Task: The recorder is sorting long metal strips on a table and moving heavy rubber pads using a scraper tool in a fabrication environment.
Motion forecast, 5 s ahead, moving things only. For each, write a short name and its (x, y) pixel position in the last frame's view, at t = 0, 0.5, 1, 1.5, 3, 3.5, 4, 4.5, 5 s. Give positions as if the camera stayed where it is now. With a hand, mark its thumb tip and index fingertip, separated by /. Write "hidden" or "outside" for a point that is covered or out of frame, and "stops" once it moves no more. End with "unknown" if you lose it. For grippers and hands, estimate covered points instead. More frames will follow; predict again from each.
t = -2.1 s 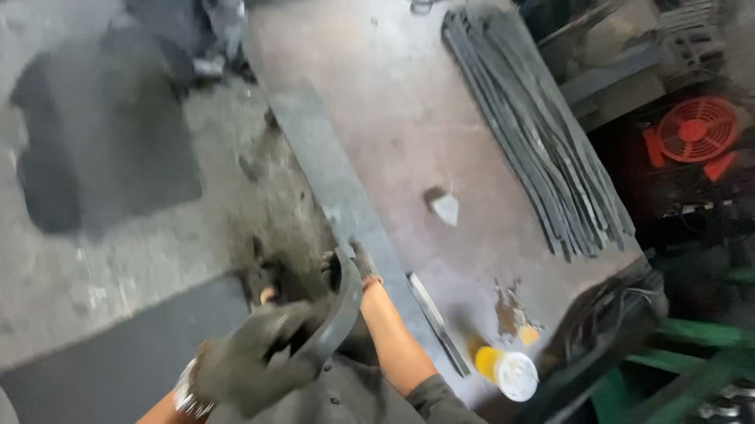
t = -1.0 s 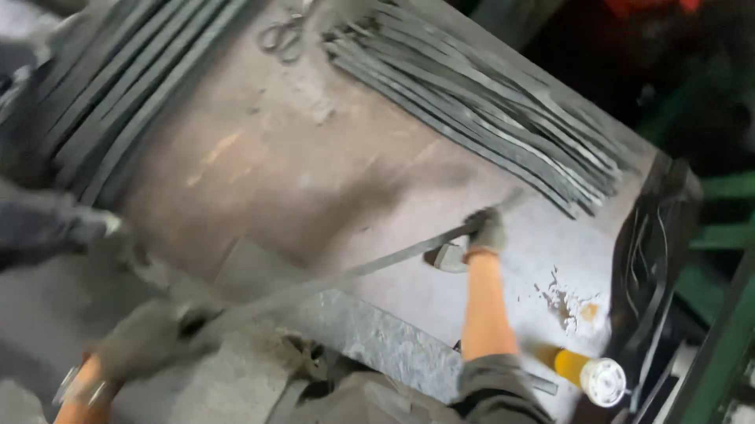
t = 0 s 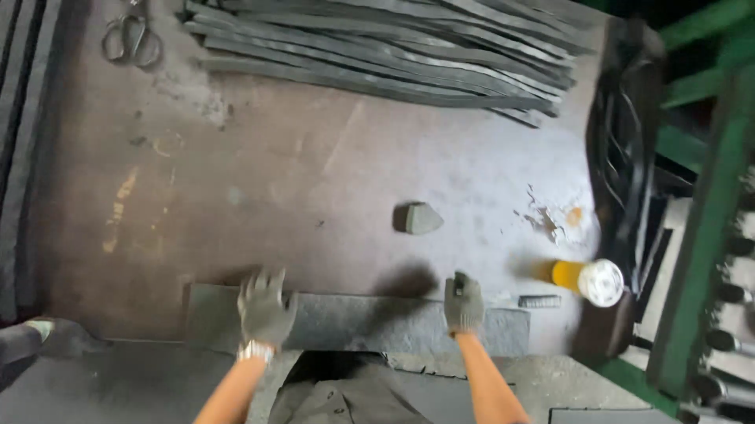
wide gray rubber slab: (360, 323) (355, 327) (383, 328) stops
steel knife with dark handle: (507, 302) (507, 302) (509, 304) (514, 315) (461, 325) (420, 394) (445, 331) (439, 369) (432, 373)
gray wedge-shaped sharpening stone: (422, 218) (422, 218) (422, 218) (431, 222) (440, 329) stops
left hand: (295, 292)/(281, 266) (298, 333)/(283, 295) (376, 333)/(358, 306) (441, 241)/(443, 212) (362, 400)/(358, 366) (360, 399)/(353, 372) (351, 396)/(343, 372) (355, 398)/(348, 377) (358, 390)/(348, 372)
right hand: (450, 280)/(457, 274) (503, 357)/(512, 351) (544, 316)/(539, 303) (526, 356)/(530, 338) (463, 362)/(465, 349) outside (448, 365)/(451, 352) (452, 393)/(442, 386) (434, 406)/(442, 393)

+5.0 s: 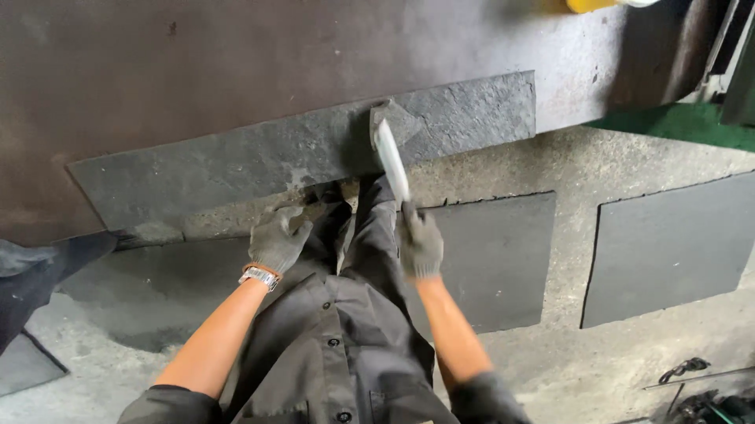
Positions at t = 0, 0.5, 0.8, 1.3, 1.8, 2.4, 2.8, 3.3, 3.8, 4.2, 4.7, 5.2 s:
wide gray rubber slab: (313, 147) (313, 147) (313, 147) (313, 147) (313, 147) (310, 144) (296, 151) (312, 155) (313, 155) (313, 153) (322, 157) (337, 154)
steel knife with dark handle: (399, 183) (414, 108) (407, 186) (478, 158) (385, 117) (397, 116) stops
gray wedge-shaped sharpening stone: (394, 124) (394, 124) (394, 124) (395, 71) outside stops
left hand: (310, 224)/(297, 209) (321, 214)/(313, 203) (350, 162)/(341, 147) (401, 97)/(391, 22) (304, 65)/(275, 34) (193, 185)/(212, 184) (187, 196)/(203, 186) (201, 206)/(215, 195) (205, 204)/(215, 197) (207, 201)/(211, 201) (267, 184)/(282, 183) (308, 175)/(315, 177)
right hand: (403, 216)/(406, 199) (422, 147)/(418, 137) (414, 213)/(419, 198) (498, 173)/(503, 155) (416, 130)/(398, 111) (468, 133)/(448, 132) (456, 130)/(455, 147) (465, 142)/(458, 141) (465, 146)/(459, 143) (466, 144)/(461, 147) (472, 139)/(465, 150) (484, 136)/(476, 149)

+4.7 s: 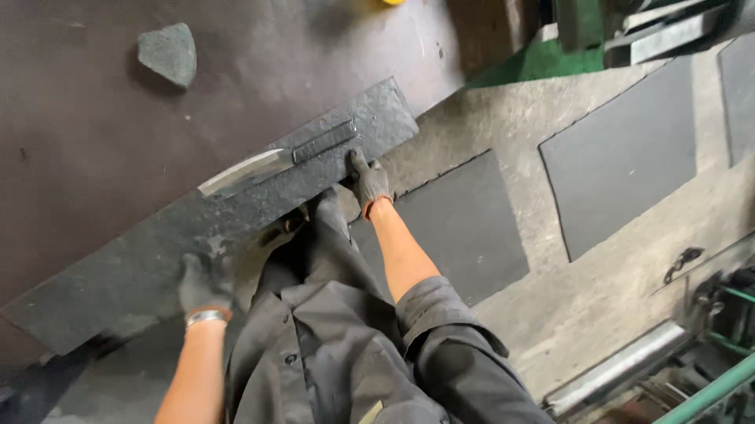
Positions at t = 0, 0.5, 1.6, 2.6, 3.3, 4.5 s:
wide gray rubber slab: (224, 220) (246, 208) (257, 197) stops
left hand: (180, 264)/(197, 257) (215, 241)/(226, 240) (222, 240)/(227, 239) (223, 241)/(229, 243) (221, 243)/(229, 241) (218, 243)/(231, 247)

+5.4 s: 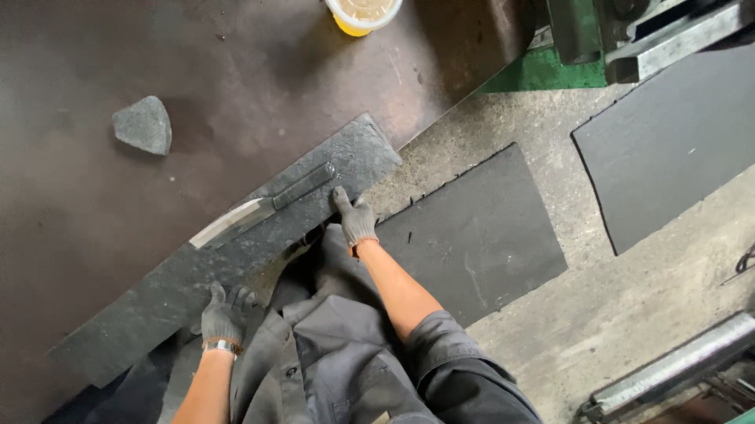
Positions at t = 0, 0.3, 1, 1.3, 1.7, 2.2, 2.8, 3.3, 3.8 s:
wide gray rubber slab: (232, 253) (232, 257) (229, 259) (224, 257) (214, 262) (149, 321) (142, 329) (140, 329) (168, 301)
left hand: (208, 294)/(222, 286) (216, 285)/(233, 280) (159, 341)/(186, 328) (157, 338)/(184, 330) (144, 344)/(169, 332) (110, 372)/(136, 365) (113, 373)/(132, 365) (106, 379)/(126, 368) (113, 372)/(131, 361)
right hand: (336, 190)/(341, 210) (338, 191)/(347, 197) (347, 197)/(341, 204) (342, 221)/(353, 208) (353, 177)/(349, 200) (283, 257)/(304, 266) (254, 282)/(280, 285) (255, 292)/(279, 294) (291, 270)/(310, 274)

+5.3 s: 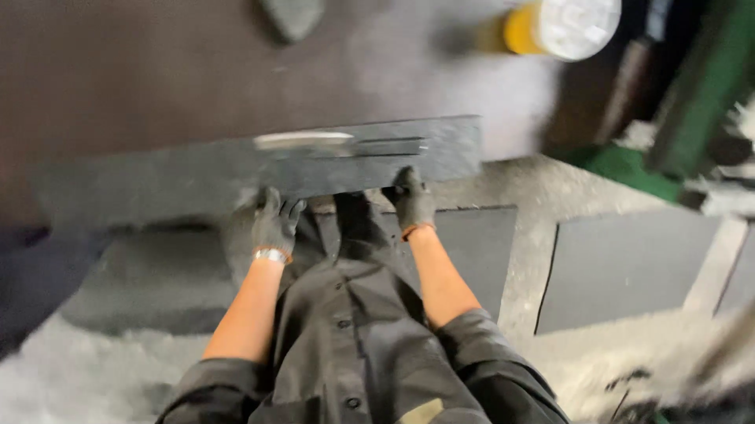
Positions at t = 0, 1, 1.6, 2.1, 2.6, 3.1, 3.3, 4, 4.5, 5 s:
wide gray rubber slab: (271, 168) (295, 167) (310, 167) (308, 167) (308, 168) (311, 169) (311, 169) (301, 169) (251, 170) (187, 182)
steel knife with dark handle: (342, 145) (342, 145) (342, 145) (342, 145) (342, 145) (342, 145) (342, 145) (342, 145) (341, 143) (255, 163)
left hand: (272, 189)/(275, 189) (284, 188)/(289, 187) (292, 187)/(298, 187) (292, 188)/(299, 189) (298, 186)/(306, 191) (302, 185)/(309, 191) (302, 186)/(309, 190) (283, 188)/(295, 188) (184, 214)/(195, 204) (76, 219)/(92, 216)
right hand: (413, 170)/(407, 173) (429, 167)/(422, 182) (433, 168)/(425, 186) (432, 167)/(424, 187) (430, 167)/(423, 188) (431, 167)/(427, 192) (432, 167)/(428, 189) (432, 175)/(423, 184) (349, 176)/(348, 150) (231, 206)/(243, 201)

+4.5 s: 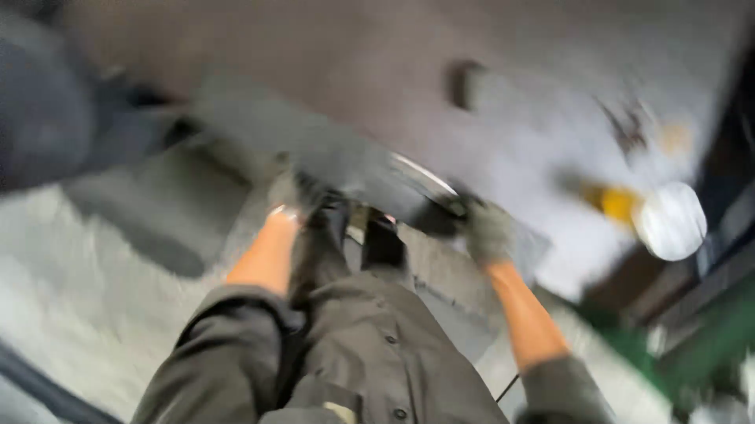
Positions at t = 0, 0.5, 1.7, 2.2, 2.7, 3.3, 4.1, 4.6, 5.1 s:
wide gray rubber slab: (366, 171) (319, 150) (310, 157) (304, 176) (292, 170) (294, 163) (315, 174) (336, 142) (339, 143)
steel knife with dark handle: (446, 194) (380, 169) (212, 119) (232, 129) (256, 130) (251, 126) (278, 134) (340, 162) (353, 173)
long narrow dark rubber strip: hidden hidden hidden hidden hidden hidden (256, 144) (303, 156) (313, 172)
left hand: (298, 171)/(304, 168) (208, 121)/(214, 126) (212, 120)/(217, 117) (195, 117)/(204, 116) (192, 138)/(200, 130) (201, 144)/(215, 141) (244, 149)/(250, 148) (273, 171)/(281, 163) (280, 179)/(283, 183)
right hand: (454, 223)/(465, 205) (362, 191)/(367, 192) (184, 139)/(192, 129) (198, 144)/(210, 141) (231, 150)/(239, 145) (221, 149)/(232, 142) (271, 167)/(280, 162) (322, 182)/(333, 178) (344, 198)/(355, 192)

